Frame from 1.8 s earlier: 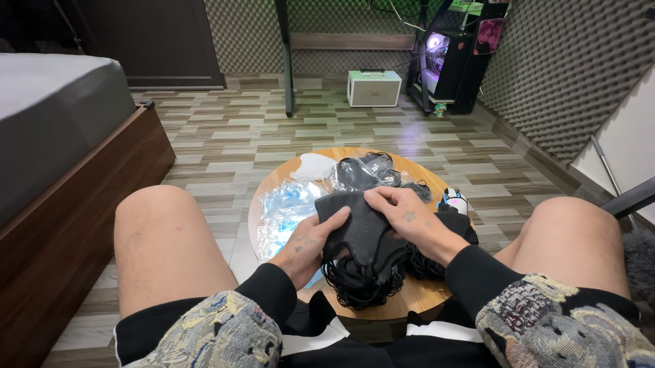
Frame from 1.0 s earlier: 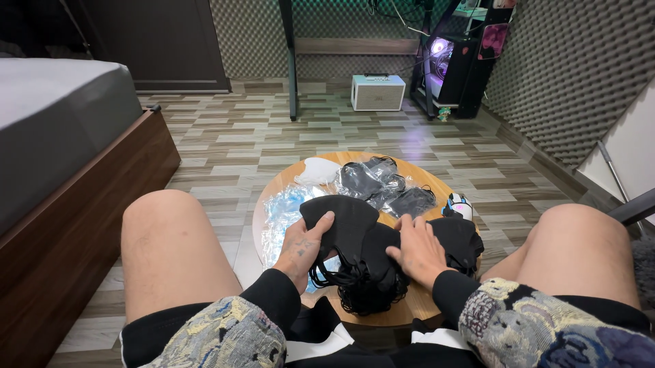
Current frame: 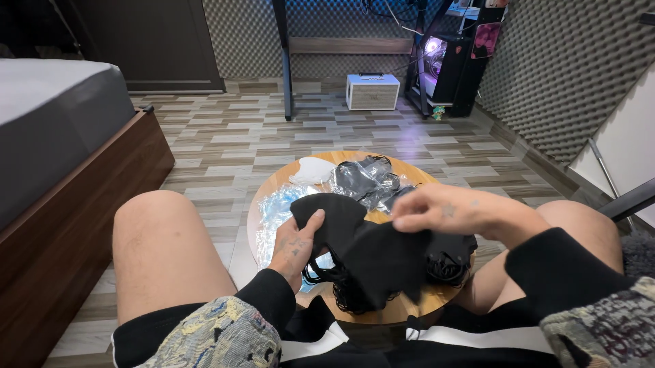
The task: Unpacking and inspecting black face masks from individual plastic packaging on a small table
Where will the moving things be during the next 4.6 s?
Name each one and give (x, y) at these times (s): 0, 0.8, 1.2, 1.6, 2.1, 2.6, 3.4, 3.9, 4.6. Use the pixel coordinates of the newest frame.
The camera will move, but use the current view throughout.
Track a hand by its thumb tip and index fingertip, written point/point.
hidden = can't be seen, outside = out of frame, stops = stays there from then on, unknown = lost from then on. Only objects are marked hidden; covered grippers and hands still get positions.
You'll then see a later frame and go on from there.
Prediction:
stack of black face masks: (330, 220) (343, 224) (353, 225) (355, 226) (353, 227) (326, 224) (327, 223) (329, 219) (344, 222)
black face mask: (385, 258) (357, 223) (355, 225) hidden hidden hidden hidden hidden hidden
black face mask: hidden hidden hidden hidden hidden (369, 247) (381, 238) (368, 242) (354, 219)
left hand: (326, 207)/(320, 212) (341, 192)/(347, 213) (336, 192)/(332, 199) (323, 193)/(331, 195) (354, 216)/(352, 224) (322, 207)/(321, 220) (325, 206)/(321, 217) (329, 207)/(325, 218) (341, 187)/(351, 209)
right hand: (397, 225)/(392, 231) (368, 207)/(375, 204) (372, 197)/(368, 202) (374, 203)/(365, 210) (372, 200)/(363, 210) (380, 244)/(390, 226) (401, 223)/(404, 221) (383, 219)/(384, 219) (366, 201)/(374, 198)

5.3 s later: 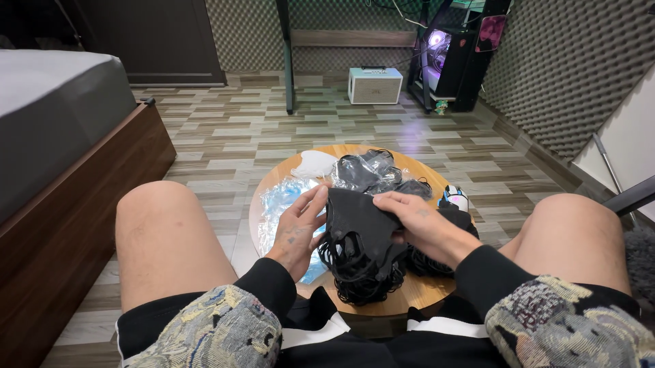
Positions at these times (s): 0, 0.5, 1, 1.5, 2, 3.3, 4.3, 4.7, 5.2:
stack of black face masks: (360, 219) (365, 220) (351, 219) (353, 218) (323, 212) (325, 208) (338, 209) (344, 211) (349, 212)
black face mask: hidden hidden hidden hidden (370, 239) (385, 221) (348, 207) (350, 210) hidden
left hand: (329, 188)/(332, 185) (352, 208)/(340, 206) (341, 213)/(333, 211) (351, 218)/(343, 224) (321, 213)/(315, 219) (323, 209)/(316, 214) (344, 208)/(339, 208) (327, 181)/(340, 199) (340, 204)/(341, 210)
right hand: (375, 200)/(366, 203) (377, 200)/(369, 197) (359, 205)/(363, 215) (358, 205)/(363, 211) (377, 237)/(388, 220) (407, 200)/(405, 198) (371, 193)/(376, 189) (373, 194)/(381, 193) (368, 187)/(364, 184)

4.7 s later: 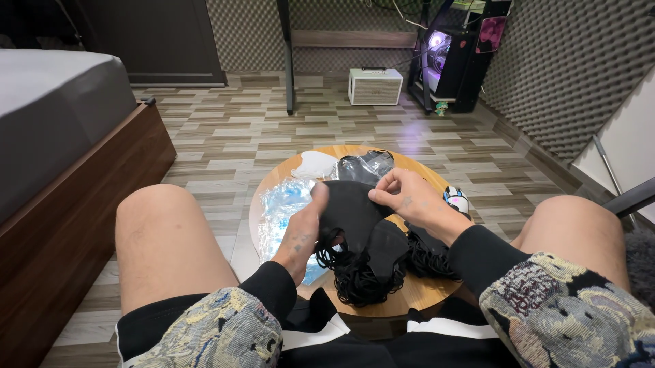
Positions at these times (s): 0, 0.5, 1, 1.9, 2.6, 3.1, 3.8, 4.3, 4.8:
stack of black face masks: (344, 212) (348, 213) (352, 214) (359, 223) (359, 219) (373, 215) (374, 214) (370, 205) (368, 221)
clear plastic bag with blue print: hidden hidden hidden hidden hidden (298, 231) (299, 228) (308, 172) (311, 192)
left hand: (327, 182)/(339, 199) (340, 204)/(340, 211) (316, 190)/(320, 189) (346, 208)/(338, 208) (333, 204)/(320, 209) (284, 246)/(260, 246) (274, 236)/(268, 231) (313, 185)/(298, 160) (308, 167)/(306, 164)
right hand: (373, 195)/(380, 193) (367, 187)/(363, 184) (373, 195)/(362, 193) (370, 199)/(359, 198) (354, 208)/(368, 205) (379, 201)/(384, 205) (379, 200)/(387, 205) (384, 194)/(380, 200) (378, 209)/(375, 206)

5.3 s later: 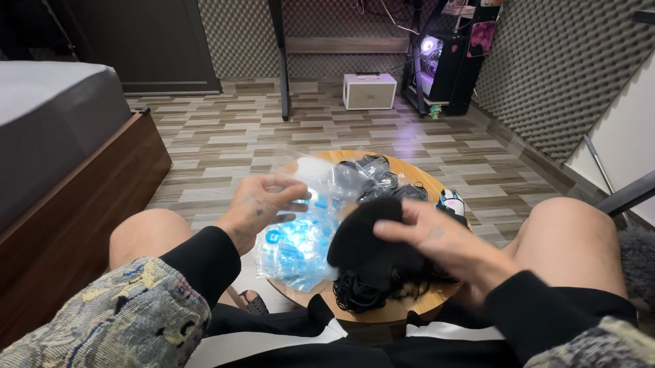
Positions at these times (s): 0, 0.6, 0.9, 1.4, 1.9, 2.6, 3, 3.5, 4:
stack of black face masks: (368, 235) (382, 176) (380, 169) (376, 192) (353, 234) (362, 192) (346, 195) (313, 180) (348, 202)
clear plastic bag with blue print: (312, 199) (319, 212) (322, 216) (333, 229) (336, 233) (346, 188) (360, 200) (319, 175) (348, 197)
left hand: (312, 189)/(306, 187) (334, 207)/(328, 197) (334, 211)/(328, 195) (361, 220)/(353, 204) (362, 224)/(361, 197) (344, 196)/(338, 200) (350, 210)/(341, 219) (319, 181)/(304, 185) (335, 178)/(323, 186)
right hand: (367, 230)/(365, 221) (380, 168)/(381, 156) (378, 160)/(382, 148) (362, 187)/(366, 178) (368, 217)/(359, 219) (383, 198)/(378, 198) (359, 199)/(369, 196) (406, 214)/(399, 228) (380, 198)/(376, 204)

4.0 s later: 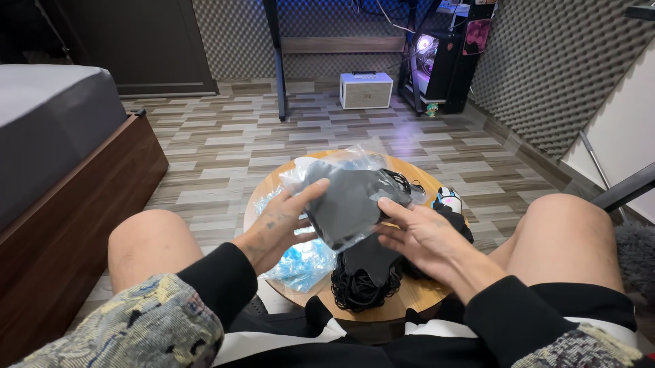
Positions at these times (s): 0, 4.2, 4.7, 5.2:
black face mask: (367, 258) (367, 258) (367, 258) (351, 239)
left hand: (332, 178)/(320, 186) (287, 205)/(291, 211) (293, 209)/(292, 214) (295, 210)/(296, 215)
right hand: (378, 197)/(374, 204) outside/(642, 144) (387, 226)/(388, 215) (372, 253)/(378, 229)

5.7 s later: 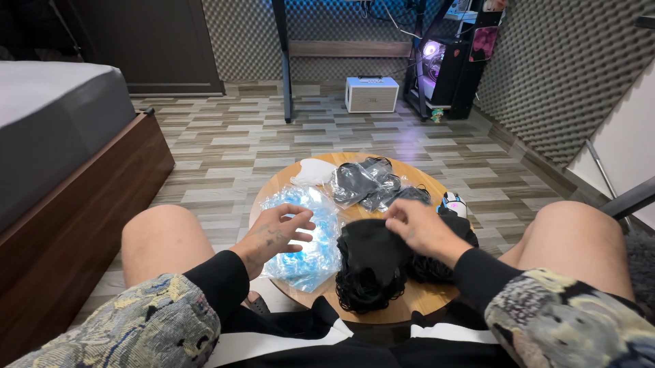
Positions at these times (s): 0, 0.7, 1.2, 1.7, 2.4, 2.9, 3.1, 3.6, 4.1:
black face mask: (372, 245) (317, 214) (316, 215) (317, 217) (312, 218) (311, 207) (315, 213) (327, 214) (335, 212)
black face mask: hidden (371, 248) (368, 248) (373, 243) (405, 238) (340, 226) (340, 217) stops
left hand: (312, 211)/(309, 216) (321, 196)/(317, 208) (319, 199)/(315, 210) (319, 203)/(313, 214) (314, 203)/(308, 213) (332, 204)/(330, 217) (334, 206)/(333, 219) (339, 208)/(339, 223) (314, 160)/(347, 202)
right hand: (387, 223)/(387, 220) (362, 212)/(367, 207) (381, 254)/(389, 231) (390, 229)/(393, 225) (416, 220)/(413, 213) (352, 209)/(349, 203) (353, 202)/(358, 193) (349, 195)/(356, 190) (353, 190)/(357, 186)

